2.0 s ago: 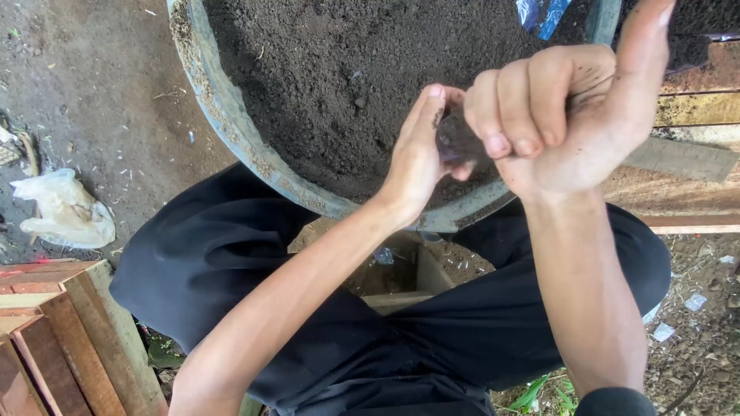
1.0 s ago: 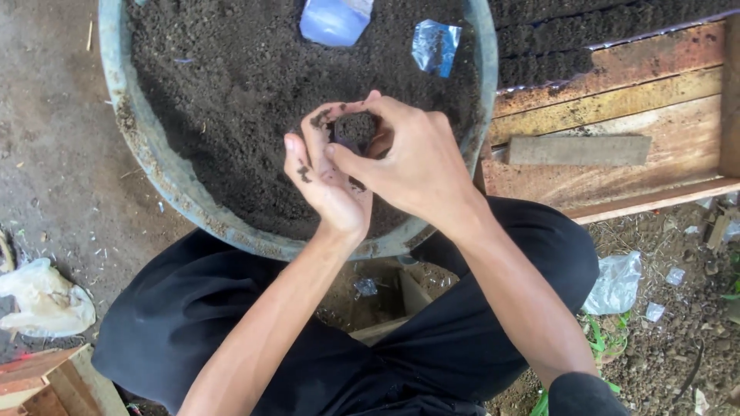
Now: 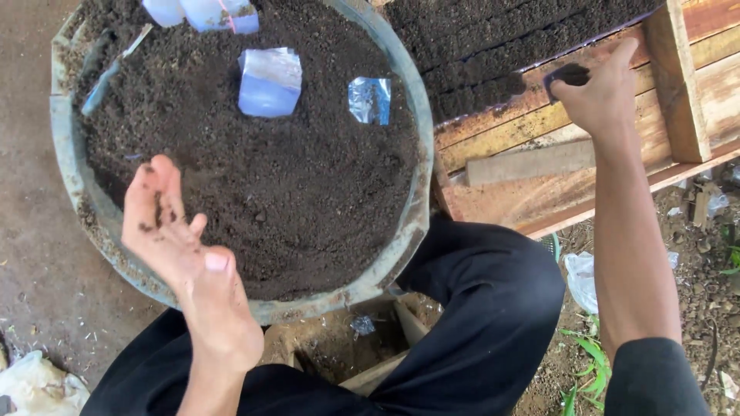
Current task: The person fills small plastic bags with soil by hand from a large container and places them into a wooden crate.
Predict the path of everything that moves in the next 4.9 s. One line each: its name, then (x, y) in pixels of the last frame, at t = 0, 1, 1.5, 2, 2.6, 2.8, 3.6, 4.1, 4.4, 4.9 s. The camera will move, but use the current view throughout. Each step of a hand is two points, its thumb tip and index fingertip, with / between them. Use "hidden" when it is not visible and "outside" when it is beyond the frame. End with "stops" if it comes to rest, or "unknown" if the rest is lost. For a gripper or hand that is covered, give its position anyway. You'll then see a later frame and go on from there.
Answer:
small soil-filled plastic bag: (567, 81) (510, 91) stops
flat wooden slat: (534, 163) (534, 163) (535, 134) (560, 84) (553, 72) (553, 77) (535, 92) (510, 127) (511, 163) (511, 163)
small bluish plastic bag: (369, 101) (369, 101) (369, 101) (369, 101) (369, 101) (369, 101) (369, 101) (369, 101) (369, 101) (376, 131)
left hand: (213, 253)/(141, 179) (280, 252)/(206, 174) (492, 92)/(524, 69) (548, 78)/(546, 73) (533, 82)/(535, 81) (532, 90)/(535, 77) (528, 87)/(525, 86) (561, 43)/(575, 41) (364, 101)/(388, 62) (145, 244)/(135, 223)
right hand: (560, 86)/(598, 57) (550, 166)/(535, 132) (550, 143)/(540, 129) (546, 89)/(548, 92) (553, 70)/(562, 93) (542, 79)/(568, 98) (529, 88)/(532, 103) (552, 116)/(558, 116) (549, 175)/(566, 171) (375, 149)/(376, 127)

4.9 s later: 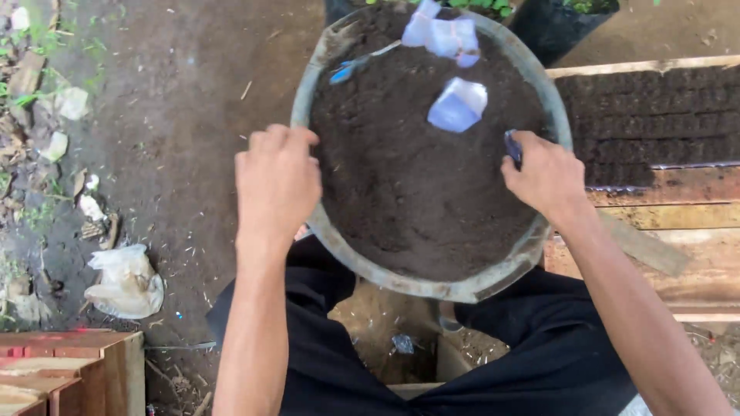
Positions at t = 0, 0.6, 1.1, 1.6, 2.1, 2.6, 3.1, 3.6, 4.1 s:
small bluish plastic bag: (512, 146) (458, 160) (399, 175) (348, 200) (378, 183) stops
small translucent plastic bag: hidden hidden hidden (371, 209) (432, 183) stops
small shiny plastic bag: hidden hidden hidden hidden hidden hidden (422, 121) (438, 183) (425, 178)
small shiny plastic bag: hidden hidden hidden hidden hidden hidden (403, 99) (407, 109) (417, 108)
left hand: (309, 163)/(311, 144) (313, 170)/(317, 153) (286, 141)/(290, 119) (297, 136)/(297, 118) (334, 145)/(327, 131) (336, 142)/(332, 127) (383, 114)/(374, 63) (394, 114)/(402, 119) (402, 124)/(406, 128)
right hand: (507, 161)/(513, 142) (369, 197)/(365, 192) (357, 187)/(327, 182) (380, 201)/(378, 192) (428, 169)/(458, 167) (419, 71)/(431, 45) (420, 111)/(420, 115) (426, 162)/(432, 115) (414, 159)/(434, 130)

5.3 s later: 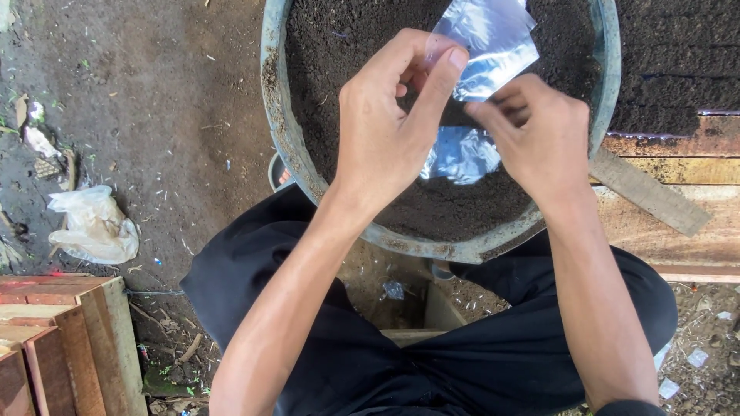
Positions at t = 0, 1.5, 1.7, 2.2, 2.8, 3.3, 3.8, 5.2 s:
small translucent plastic bag: (477, 154) (477, 154) (479, 152) (481, 162) (484, 153) (498, 109) (490, 114) (484, 111)
small shiny plastic bag: (486, 52) (564, 53) stops
left hand: (454, 60)/(456, 81) (456, 84)/(430, 70) (445, 83)/(424, 78) (447, 95)/(432, 83) (502, 164)/(509, 124) (499, 104)/(501, 111) (500, 113)/(496, 116) (499, 106)/(497, 100)
right hand: (467, 104)/(490, 104) (500, 125)/(515, 135) (480, 152)/(501, 156) (493, 169)/(503, 160) (505, 147)/(522, 112) (572, 119)/(599, 82) (534, 128)/(558, 78) (529, 129)/(548, 71)

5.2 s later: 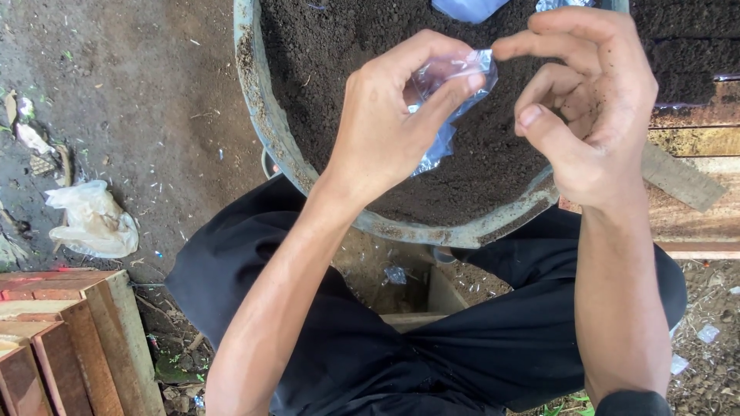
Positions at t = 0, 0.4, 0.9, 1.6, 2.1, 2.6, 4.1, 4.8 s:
small translucent plastic bag: (458, 81) (456, 81) (455, 91) (453, 94) (446, 92) (423, 74) (479, 136) (495, 152)
left hand: (480, 76)/(479, 69) (482, 79)/(476, 64) (484, 89)/(483, 88) (417, 125)/(439, 58) (421, 94)/(434, 82) (401, 89)/(399, 72) (511, 144)/(495, 128) (522, 169)/(511, 147)
right hand: (517, 101)/(536, 32) (505, 108)/(522, 42) (478, 148)/(483, 55) (491, 167)/(453, 82) (434, 144)/(452, 159) (421, 138)/(451, 106) outside/(639, 48) (654, 12)/(599, 74)

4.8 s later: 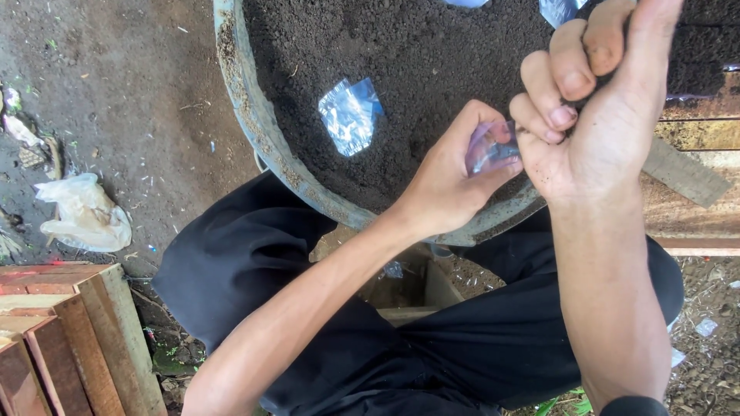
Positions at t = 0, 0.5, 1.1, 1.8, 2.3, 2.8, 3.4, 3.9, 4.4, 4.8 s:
small translucent plastic bag: (491, 148) (494, 151) (499, 154) (493, 152) (485, 148) (488, 148) (482, 146) (482, 146) (437, 144) (412, 123)
left hand: (520, 166)/(508, 143) (523, 171)/(511, 147) (525, 178)/(510, 153) (527, 179)/(506, 149) (524, 170)/(501, 134) (517, 173)/(495, 135) (518, 165)/(487, 132) (521, 168)/(487, 132) (430, 106)/(450, 120) (367, 89)/(408, 98)
right hand: outside/(603, 65) outside/(601, 79) (661, 1)/(601, 87) (642, 19)/(610, 108) (637, 44)/(587, 139) (631, 65)/(606, 119) (618, 71)/(592, 133) (627, 97)/(585, 137) (596, 114)/(541, 75) (458, 113)/(491, 45)

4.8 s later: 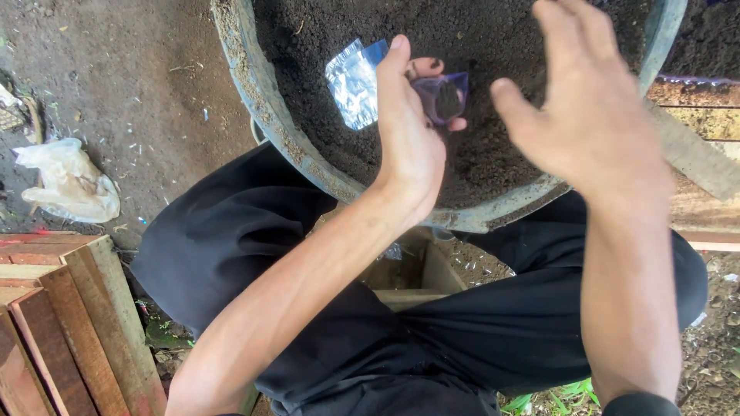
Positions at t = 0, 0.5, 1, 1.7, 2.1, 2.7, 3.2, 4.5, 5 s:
small translucent plastic bag: (442, 98) (434, 75) (418, 75) (501, 122) (503, 128) (497, 122) (484, 95) outside outside
left hand: (393, 55)/(437, 69) (379, 28)/(441, 46) (335, 7)/(433, 22) (456, 70)/(504, 85) (461, 70)/(510, 92) (454, 68)/(505, 87) (426, 47)/(487, 58) (592, 156)/(563, 65) (571, 161)/(548, 67)
right hand: (494, 89)/(539, 9) (434, 157)/(453, 114) (503, 25)/(489, 76) outside/(643, 52) outside/(616, 110) (730, 32)/(602, 121) (482, 138)/(514, 76) outside outside

